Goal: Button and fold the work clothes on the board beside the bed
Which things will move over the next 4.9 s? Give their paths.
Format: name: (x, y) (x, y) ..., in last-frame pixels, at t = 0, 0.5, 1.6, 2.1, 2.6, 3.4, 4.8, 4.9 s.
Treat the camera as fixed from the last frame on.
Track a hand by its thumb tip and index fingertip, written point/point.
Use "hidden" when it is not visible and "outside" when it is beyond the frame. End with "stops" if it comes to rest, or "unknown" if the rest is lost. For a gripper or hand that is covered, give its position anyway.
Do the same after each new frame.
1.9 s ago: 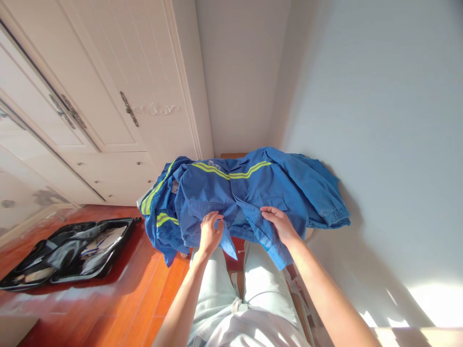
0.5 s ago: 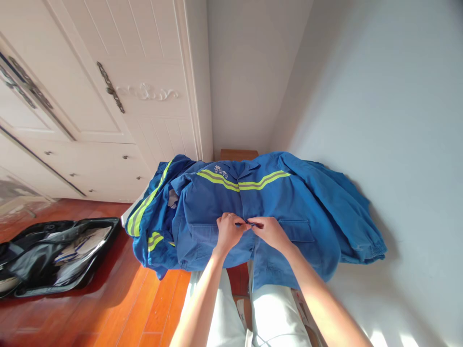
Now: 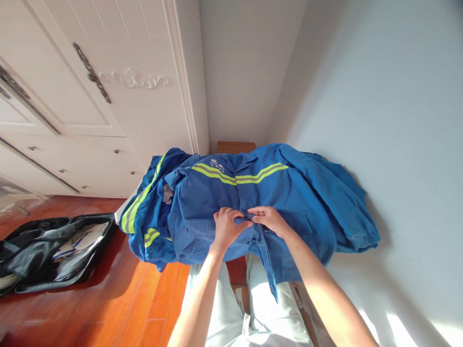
left hand: (250, 222)/(245, 219) (246, 219)/(245, 219) (242, 219)/(244, 219) (247, 222)/(246, 221) (248, 216)/(241, 220) (238, 204)/(243, 196) (248, 205)/(245, 198) (247, 205)/(245, 199)
right hand: (251, 220)/(246, 211) (250, 220)/(244, 211) (248, 215)/(241, 214) (249, 214)/(245, 211) (279, 203)/(271, 194) (238, 206)/(243, 199) (249, 202)/(243, 194) (248, 202)/(244, 195)

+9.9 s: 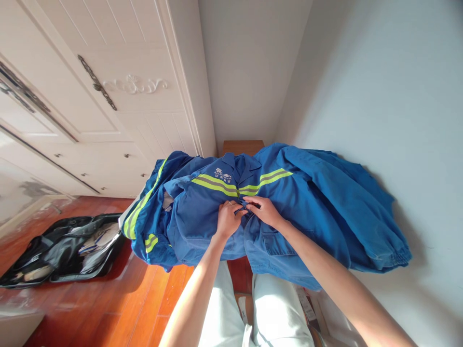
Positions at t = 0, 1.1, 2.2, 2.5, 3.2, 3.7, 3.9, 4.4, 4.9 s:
left hand: (245, 211)/(245, 210) (231, 210)/(235, 209) (237, 194)/(243, 187) (249, 193)/(245, 182) (244, 190)/(237, 183) stops
right hand: (247, 206)/(242, 198) (277, 196)/(273, 191) (247, 193)/(246, 194) (249, 190)/(245, 189) (245, 184)/(239, 183) (244, 186)/(238, 182) (245, 186)/(238, 183) (243, 186)/(238, 180) (242, 185)/(240, 177)

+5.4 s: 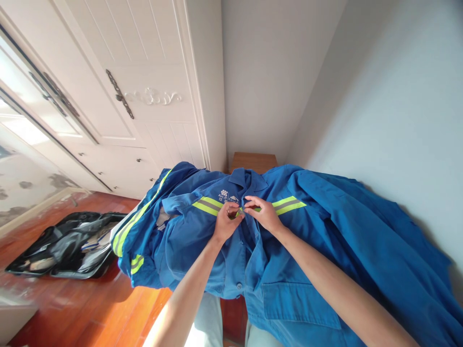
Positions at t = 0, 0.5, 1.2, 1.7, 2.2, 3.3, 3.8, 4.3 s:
left hand: (245, 215)/(238, 208) (247, 215)/(238, 209) (246, 215)/(240, 209) (246, 215)/(240, 210) (246, 213)/(238, 208) (244, 211)/(234, 209) (244, 212)/(235, 210) (232, 209)/(231, 204)
right hand: (245, 209)/(244, 199) (246, 209)/(243, 195) (246, 211)/(238, 207) (247, 213)/(239, 207) (244, 210)/(240, 204) (242, 215)/(237, 205) (247, 213)/(238, 208) (263, 203)/(259, 198)

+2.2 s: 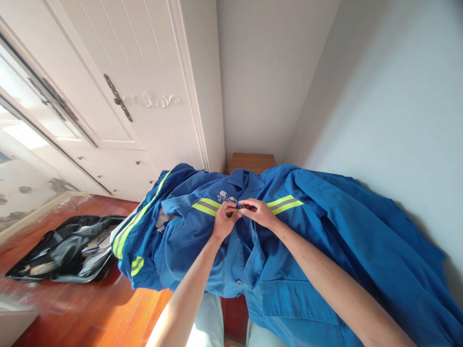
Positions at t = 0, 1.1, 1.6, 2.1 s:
left hand: (244, 213)/(236, 208) (242, 211)/(233, 209) (242, 212)/(234, 210) (231, 209)/(229, 205)
right hand: (243, 210)/(238, 204) (241, 215)/(236, 205) (245, 213)/(236, 208) (261, 203)/(257, 197)

